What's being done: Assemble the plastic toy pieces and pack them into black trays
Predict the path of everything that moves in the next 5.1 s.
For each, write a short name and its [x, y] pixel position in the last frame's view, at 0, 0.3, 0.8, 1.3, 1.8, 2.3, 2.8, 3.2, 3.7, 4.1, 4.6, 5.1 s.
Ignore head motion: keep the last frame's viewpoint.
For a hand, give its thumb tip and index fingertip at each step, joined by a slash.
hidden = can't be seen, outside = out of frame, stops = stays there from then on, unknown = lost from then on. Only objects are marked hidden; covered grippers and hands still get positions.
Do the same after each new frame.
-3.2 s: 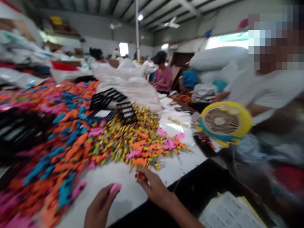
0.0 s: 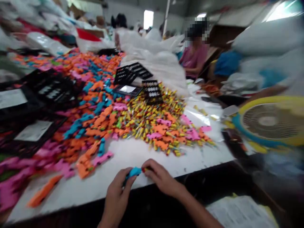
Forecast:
blue toy car: [134, 172] [133, 176] [134, 177] [141, 183] [159, 125] [160, 121] stops
blue toy car: [102, 147] [102, 147] [102, 147] [102, 147] [102, 147] [108, 157] [110, 157] [111, 157] [104, 157] stops
bunch of yellow and red toy inserts: hidden hidden hidden hidden hidden hidden [131, 153] [134, 152] [129, 162] [132, 170] [136, 176] [134, 165]
right hand: [144, 172]/[142, 171] [144, 172]/[141, 172] [144, 174]/[140, 175] [143, 190]/[145, 189] [155, 135]/[153, 129] [125, 155]/[120, 146] [135, 149]/[129, 148] [137, 153]/[130, 152] [131, 167]/[132, 167] [132, 172]/[135, 173] [138, 178]/[140, 177] [141, 164]/[141, 162]

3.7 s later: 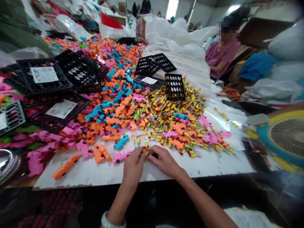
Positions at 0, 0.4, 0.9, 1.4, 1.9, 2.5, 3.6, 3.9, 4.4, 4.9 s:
pink toy car: [122, 156] [122, 156] [122, 156] [122, 156] [122, 156] [122, 156] [125, 155] [123, 155] [148, 166] [145, 164]
bunch of yellow and red toy inserts: [146, 151] [148, 159] [152, 166] [151, 155] [149, 156] [147, 159] [145, 146] [152, 154] [156, 168] [159, 165]
left hand: [147, 152]/[149, 152] [153, 155]/[150, 160] [154, 159]/[152, 166] [153, 155]/[151, 158] [156, 155]/[151, 160] [152, 156]/[150, 156] [122, 157]/[121, 152] [127, 155]/[124, 145] [143, 170]/[149, 161] [147, 166]/[148, 162]
right hand: [147, 156]/[148, 156] [149, 161]/[151, 163] [154, 168]/[156, 167] [159, 155]/[158, 154] [159, 165]/[156, 160] [151, 165]/[150, 157] [146, 145]/[143, 147] [145, 152]/[145, 149] [147, 157]/[147, 162] [157, 164]/[151, 160]

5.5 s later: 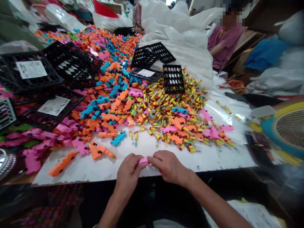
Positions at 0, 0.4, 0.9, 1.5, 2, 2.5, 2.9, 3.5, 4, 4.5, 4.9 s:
pink toy car: [143, 162] [142, 160] [148, 165] [172, 114] [172, 114] [172, 114] [172, 114] [172, 114] [172, 114] [172, 114] hidden
blue toy car: [118, 139] [118, 139] [118, 139] [131, 148] [137, 150] [137, 152] [140, 152] [141, 160] [165, 121] [173, 114] [173, 114]
orange toy car: [106, 151] [106, 151] [106, 151] [106, 151] [106, 151] [106, 151] [106, 151] [106, 151] [108, 157] [110, 153] [126, 154]
bunch of yellow and red toy inserts: [158, 168] [155, 163] [159, 169] [139, 155] [145, 154] [152, 154] [152, 150] hidden hidden hidden hidden
yellow and red toy insert: hidden hidden hidden hidden hidden hidden hidden [133, 135] [133, 135] [130, 142] [138, 147]
left hand: [146, 160]/[146, 161] [145, 160]/[145, 162] [144, 161]/[146, 160] [127, 149]/[127, 146] [126, 155]/[133, 150] [137, 153]/[138, 149] [140, 151]/[141, 147] [142, 160]/[143, 159] [110, 155]/[109, 149] [115, 153]/[112, 157] [132, 154]/[133, 151]
right hand: [159, 164]/[148, 162] [151, 164]/[149, 163] [154, 167]/[156, 165] [130, 160]/[133, 148] [134, 157]/[139, 148] [148, 155]/[145, 150] [149, 152]/[146, 148] [147, 164]/[146, 161] [174, 132]/[171, 125] [132, 142]/[132, 140] [137, 151]/[134, 148]

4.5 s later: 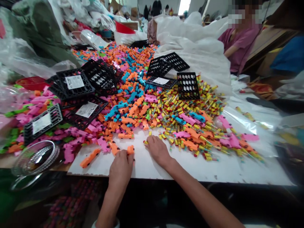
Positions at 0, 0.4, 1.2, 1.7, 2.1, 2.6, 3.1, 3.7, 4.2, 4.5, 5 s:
orange toy car: [130, 151] [145, 152] [152, 161] [155, 178] [171, 134] hidden hidden hidden hidden hidden hidden
orange toy car: [114, 149] [114, 149] [114, 149] [114, 149] [124, 152] [135, 156] [144, 156] [147, 159] [149, 170] [158, 148] hidden
orange toy car: [91, 158] [91, 158] [91, 158] [91, 158] [91, 158] [91, 158] [91, 158] [91, 158] [91, 158] [91, 158] [134, 156]
yellow and red toy insert: [146, 143] [154, 148] [157, 157] hidden hidden hidden hidden hidden hidden hidden hidden
yellow and red toy insert: hidden [155, 136] [155, 136] [155, 136] [155, 136] [150, 139] [152, 156] [154, 157] [155, 171] hidden hidden
left hand: [132, 152]/[130, 156] [148, 155]/[148, 151] [153, 162]/[153, 163] [157, 175]/[156, 180] [125, 152]/[126, 146] [136, 158]/[137, 152] [145, 159]/[147, 156] [148, 161]/[149, 160] [151, 168]/[152, 173] [128, 157]/[127, 150] [133, 153]/[129, 146]
right hand: [147, 144]/[147, 142] [153, 152]/[149, 149] [162, 160]/[153, 159] [158, 183]/[160, 180] [181, 142]/[178, 135] [152, 140]/[153, 140] [153, 159]/[148, 155] [157, 158]/[150, 157] [153, 176]/[157, 173] [171, 154]/[169, 149] [143, 165]/[143, 159]

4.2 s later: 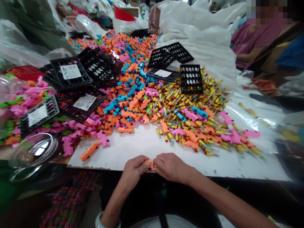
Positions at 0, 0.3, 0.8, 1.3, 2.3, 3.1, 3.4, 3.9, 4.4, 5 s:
orange toy car: [150, 165] [160, 143] hidden hidden hidden hidden hidden hidden hidden hidden
orange toy car: [90, 151] [90, 151] [135, 150] [153, 162] [151, 156] [170, 132] hidden hidden hidden hidden
orange toy car: [126, 130] [126, 130] [126, 130] [126, 130] [126, 130] [127, 129] [128, 129] [142, 144] [149, 148] [150, 153]
yellow and red toy insert: hidden hidden hidden [165, 166] [157, 153] hidden hidden hidden hidden hidden
yellow and red toy insert: hidden hidden hidden hidden hidden hidden [158, 131] [156, 140] [157, 148] hidden
left hand: [152, 162]/[153, 168] [129, 151]/[128, 145] [134, 147]/[130, 140] [154, 165]/[158, 155] [152, 156]/[153, 156] [138, 138]/[137, 131] [137, 134]/[133, 133] [140, 145]/[141, 140] [146, 149]/[149, 148] [147, 152]/[149, 152]
right hand: [154, 170]/[157, 168] [172, 150]/[170, 144] [144, 159]/[143, 153] [154, 158]/[153, 164] [164, 157]/[154, 152] [178, 141]/[177, 136] [160, 135]/[161, 132] [156, 142]/[154, 140] [157, 151]/[152, 148] [153, 157]/[155, 156]

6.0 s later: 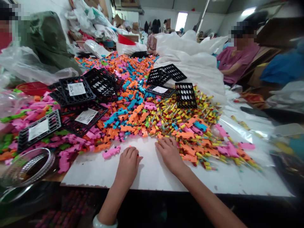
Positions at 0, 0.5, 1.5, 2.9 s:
orange toy car: [138, 156] [134, 159] [146, 165] [154, 171]
yellow and red toy insert: hidden hidden [157, 162] [159, 170]
left hand: [140, 157]/[140, 155] [134, 162]/[132, 152] [145, 162]/[142, 157] [154, 170]/[156, 169]
right hand: [161, 148]/[156, 145] [157, 146]/[154, 148] [155, 166]/[151, 162] [161, 173]/[155, 170]

